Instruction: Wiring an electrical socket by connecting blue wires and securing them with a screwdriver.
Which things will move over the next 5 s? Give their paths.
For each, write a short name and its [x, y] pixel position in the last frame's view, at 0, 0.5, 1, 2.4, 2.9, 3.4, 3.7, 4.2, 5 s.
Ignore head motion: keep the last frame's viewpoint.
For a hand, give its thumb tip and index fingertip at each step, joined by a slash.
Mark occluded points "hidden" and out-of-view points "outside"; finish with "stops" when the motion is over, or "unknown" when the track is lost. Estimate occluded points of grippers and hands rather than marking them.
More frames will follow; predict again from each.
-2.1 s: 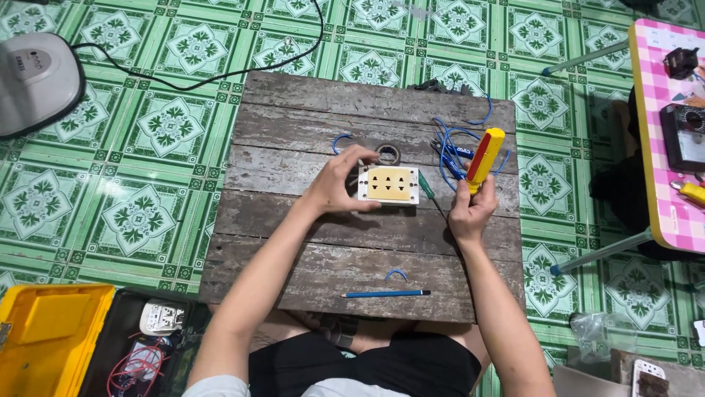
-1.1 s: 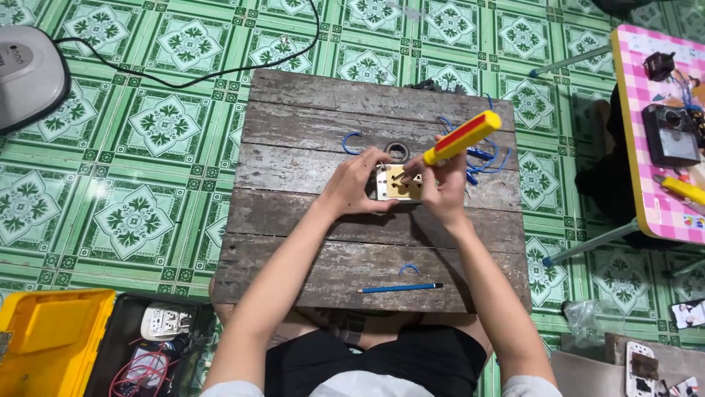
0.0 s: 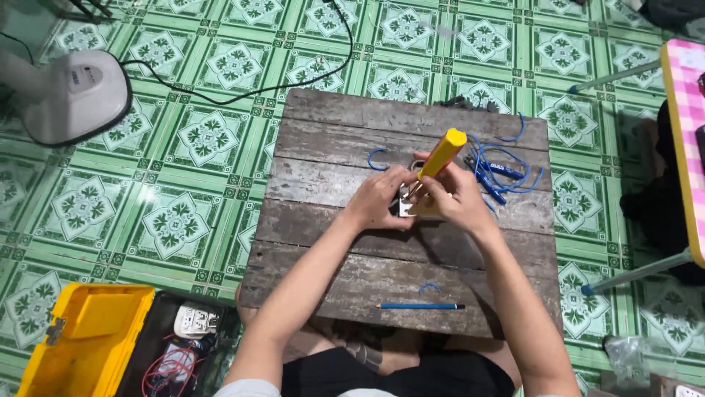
yellow and red screwdriver: [432, 169] [420, 176] [485, 182] [472, 202] stops
left hand: [414, 224]/[413, 179] [424, 227]/[412, 191] [400, 198]/[409, 175] [386, 156]/[375, 145] [390, 56]/outside [409, 116]/[380, 69] [426, 126]/[408, 75] [416, 133]/[398, 90] [390, 169]/[391, 147]
right hand: [422, 178]/[415, 158] [414, 182]/[412, 181] [477, 185]/[474, 182] [466, 197]/[479, 194] [517, 81]/[564, 25] [466, 128]/[496, 88] [444, 112]/[464, 74] [439, 114]/[461, 74] [461, 200]/[474, 180]

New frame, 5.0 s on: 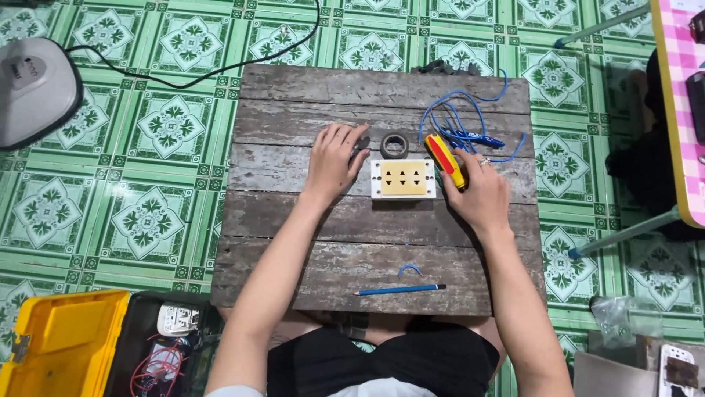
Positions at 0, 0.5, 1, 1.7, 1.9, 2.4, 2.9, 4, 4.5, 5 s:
yellow and red screwdriver: [456, 178] [456, 178] [453, 181] [477, 165] [485, 167] [481, 167] [493, 153] [445, 173] [443, 173] [448, 165]
left hand: [368, 151]/[367, 127] [364, 144]/[365, 140] [363, 143]/[364, 137] [364, 146]/[365, 136] [361, 142]/[365, 135] [362, 145]/[363, 131] [365, 147]/[365, 138] [390, 205]/[396, 155] [388, 211]/[396, 167] [388, 189]/[389, 164]
right hand: [446, 177]/[459, 156] [445, 179]/[457, 162] [443, 180]/[455, 162] [487, 158]/[475, 145] [503, 157]/[487, 146] [496, 157]/[481, 148] [501, 156]/[504, 140] [439, 178]/[447, 156] [432, 184]/[441, 175] [440, 184]/[445, 179]

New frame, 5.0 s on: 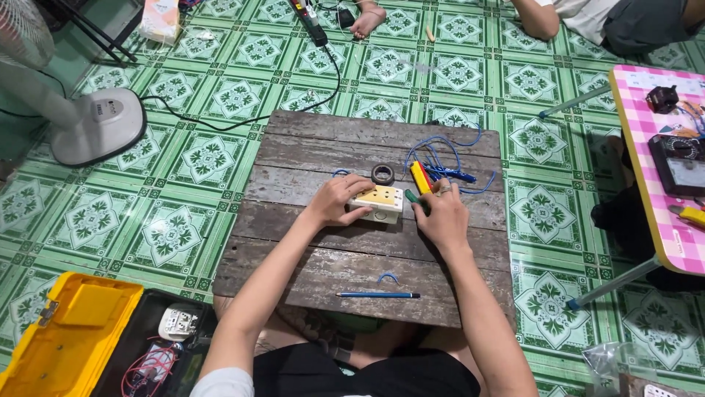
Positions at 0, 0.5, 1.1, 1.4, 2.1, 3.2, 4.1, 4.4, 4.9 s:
small green screwdriver: [415, 202] [429, 176] [404, 168] [421, 169] [407, 169] [374, 153] [382, 156] [378, 154] [372, 159]
left hand: [371, 208]/[373, 186] [374, 217]/[382, 175] [377, 215]/[383, 180] [375, 209]/[377, 177] [380, 217]/[388, 186] [381, 214]/[389, 189] stops
right hand: [416, 206]/[421, 202] [440, 186]/[458, 170] [413, 195]/[427, 180] [431, 185]/[442, 165] [414, 195]/[431, 180] [391, 187]/[402, 168] [402, 187]/[411, 171] [401, 185]/[405, 166] [400, 189]/[403, 168]

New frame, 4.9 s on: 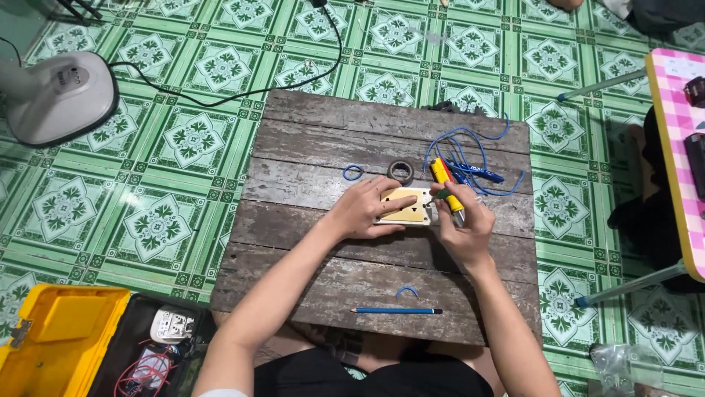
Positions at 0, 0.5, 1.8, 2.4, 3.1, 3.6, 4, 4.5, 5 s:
small green screwdriver: [437, 196] [441, 192] [440, 190] [429, 185] [428, 186] [429, 189] [425, 188] [429, 186] [429, 185]
left hand: [404, 228]/[416, 200] [405, 224]/[416, 195] [404, 227]/[417, 197] [432, 186]/[446, 168] [439, 187]/[444, 180] [441, 205]/[438, 169] [428, 200]/[439, 172] [431, 198]/[430, 187] [430, 194]/[434, 186]
right hand: [433, 199]/[443, 180] [432, 196]/[448, 174] [437, 195]/[440, 180] [424, 196]/[425, 189] [419, 198]/[424, 193] [420, 195]/[425, 185] [421, 198]/[421, 191] [420, 195]/[423, 198] [419, 198]/[424, 198]

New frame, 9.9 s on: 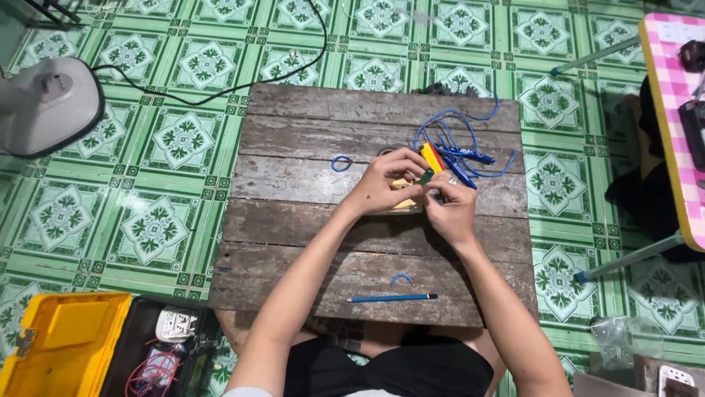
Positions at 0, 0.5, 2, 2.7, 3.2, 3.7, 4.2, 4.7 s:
left hand: [425, 185]/[423, 179] [427, 187]/[423, 177] [430, 181]/[424, 168] [429, 209]/[431, 161] [408, 213]/[414, 166] [427, 174]/[438, 151] [426, 163]/[442, 141] [434, 171]/[450, 145]
right hand: [417, 187]/[421, 196] [415, 188]/[415, 193] [422, 181]/[426, 180] [419, 183]/[422, 186] [419, 179]/[422, 181] [421, 180]/[421, 186] stops

